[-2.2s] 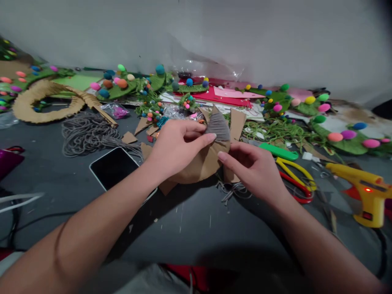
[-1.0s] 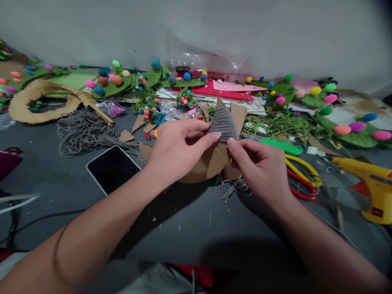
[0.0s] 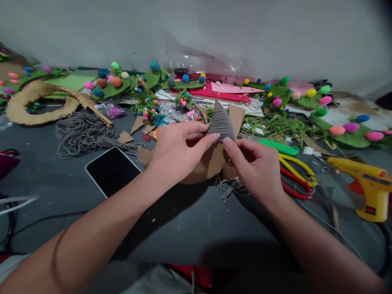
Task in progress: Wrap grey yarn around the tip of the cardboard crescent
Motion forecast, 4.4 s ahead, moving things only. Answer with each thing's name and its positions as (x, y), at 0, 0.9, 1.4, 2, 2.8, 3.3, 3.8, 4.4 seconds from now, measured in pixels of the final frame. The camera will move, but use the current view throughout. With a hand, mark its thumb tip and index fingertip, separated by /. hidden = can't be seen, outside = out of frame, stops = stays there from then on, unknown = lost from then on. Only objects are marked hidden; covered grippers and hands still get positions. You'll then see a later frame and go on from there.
strand of grey yarn: (234, 187) (240, 183) (239, 184) (241, 180) (236, 188) (235, 187) (237, 186) (242, 180)
right hand: (224, 143)/(226, 158) (239, 132)/(234, 136) (234, 140)/(233, 149) (251, 128)/(252, 139) (218, 151)/(222, 155) (221, 147)/(221, 153) (229, 141)/(225, 150) (261, 122)/(255, 137)

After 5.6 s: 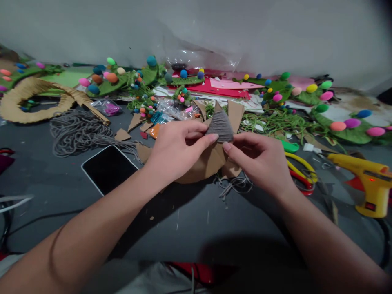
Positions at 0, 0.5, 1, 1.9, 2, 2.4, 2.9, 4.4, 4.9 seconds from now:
strand of grey yarn: (236, 184) (236, 184) (236, 184) (242, 178) (242, 178) (241, 178) (241, 178) (236, 185) (236, 184)
right hand: (224, 147)/(223, 146) (226, 147)/(224, 148) (229, 146)/(224, 148) (254, 128)/(248, 134) (249, 130)/(245, 128) (254, 131)/(256, 139) (243, 130)/(241, 139) (220, 145)/(230, 150) (219, 146)/(230, 150)

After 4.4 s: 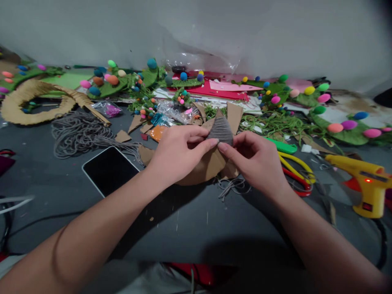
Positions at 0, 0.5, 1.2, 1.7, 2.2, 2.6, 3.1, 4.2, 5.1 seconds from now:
strand of grey yarn: (235, 185) (235, 185) (234, 185) (236, 186) (240, 181) (239, 182) (240, 179) (237, 182) (233, 187)
right hand: (219, 147)/(229, 151) (219, 147)/(229, 152) (218, 148)/(229, 152) (225, 151)/(228, 154) (244, 129)/(241, 134) (245, 126)/(251, 141) (246, 127)/(254, 137) (233, 139)/(229, 134) (226, 146)/(228, 148)

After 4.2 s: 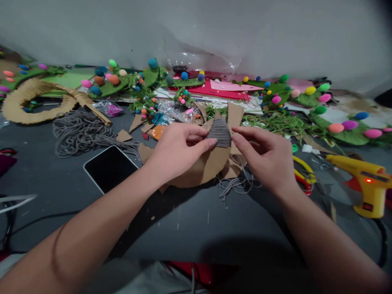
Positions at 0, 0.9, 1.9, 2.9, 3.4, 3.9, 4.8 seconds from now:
cardboard crescent with grey-wrapped tip: (199, 168) (198, 169) (193, 165) (201, 170) (198, 170) (176, 159) (170, 159)
left hand: (217, 142)/(218, 140) (217, 142)/(213, 144) (213, 139)/(209, 139) (218, 144)/(214, 144) (219, 143)/(216, 143) (203, 135)/(206, 124) (210, 156)/(208, 159)
right hand: (234, 138)/(230, 134) (227, 146)/(229, 148) (260, 123)/(265, 148) (219, 149)/(223, 157) (221, 151)/(225, 160) (246, 121)/(240, 128) (233, 129)/(224, 131)

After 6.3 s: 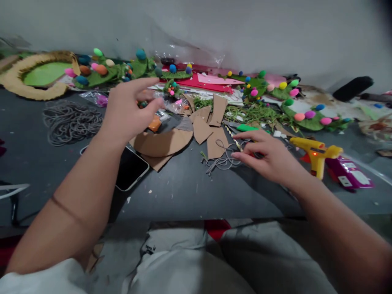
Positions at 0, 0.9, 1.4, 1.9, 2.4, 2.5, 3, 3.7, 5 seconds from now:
strand of grey yarn: (224, 159) (213, 158) (221, 158) (243, 152) (218, 151) (212, 134) (176, 144) (211, 156) (179, 149)
right hand: (237, 155)/(234, 156) (219, 162)/(215, 162) (254, 156)/(248, 157) (309, 118)/(309, 123) (232, 163)/(227, 161) (241, 155)/(236, 157) (256, 149)/(256, 155) (221, 158)/(229, 168) (255, 152)/(262, 160)

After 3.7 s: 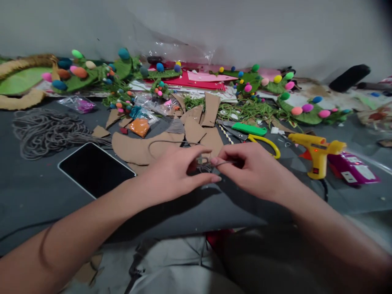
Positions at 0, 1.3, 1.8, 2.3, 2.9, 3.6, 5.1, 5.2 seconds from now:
strand of grey yarn: (203, 162) (167, 157) (171, 147) (179, 145) (181, 143) (203, 165) (189, 192) (180, 196)
left hand: (218, 179)/(214, 159) (113, 89)/(100, 103) unknown
right hand: (214, 164)/(223, 174) (251, 153)/(259, 161) (271, 126)/(265, 136) (247, 144)/(251, 156) (245, 142)/(246, 159) (211, 177)/(199, 160) (287, 231)/(289, 229) (267, 221)/(264, 216)

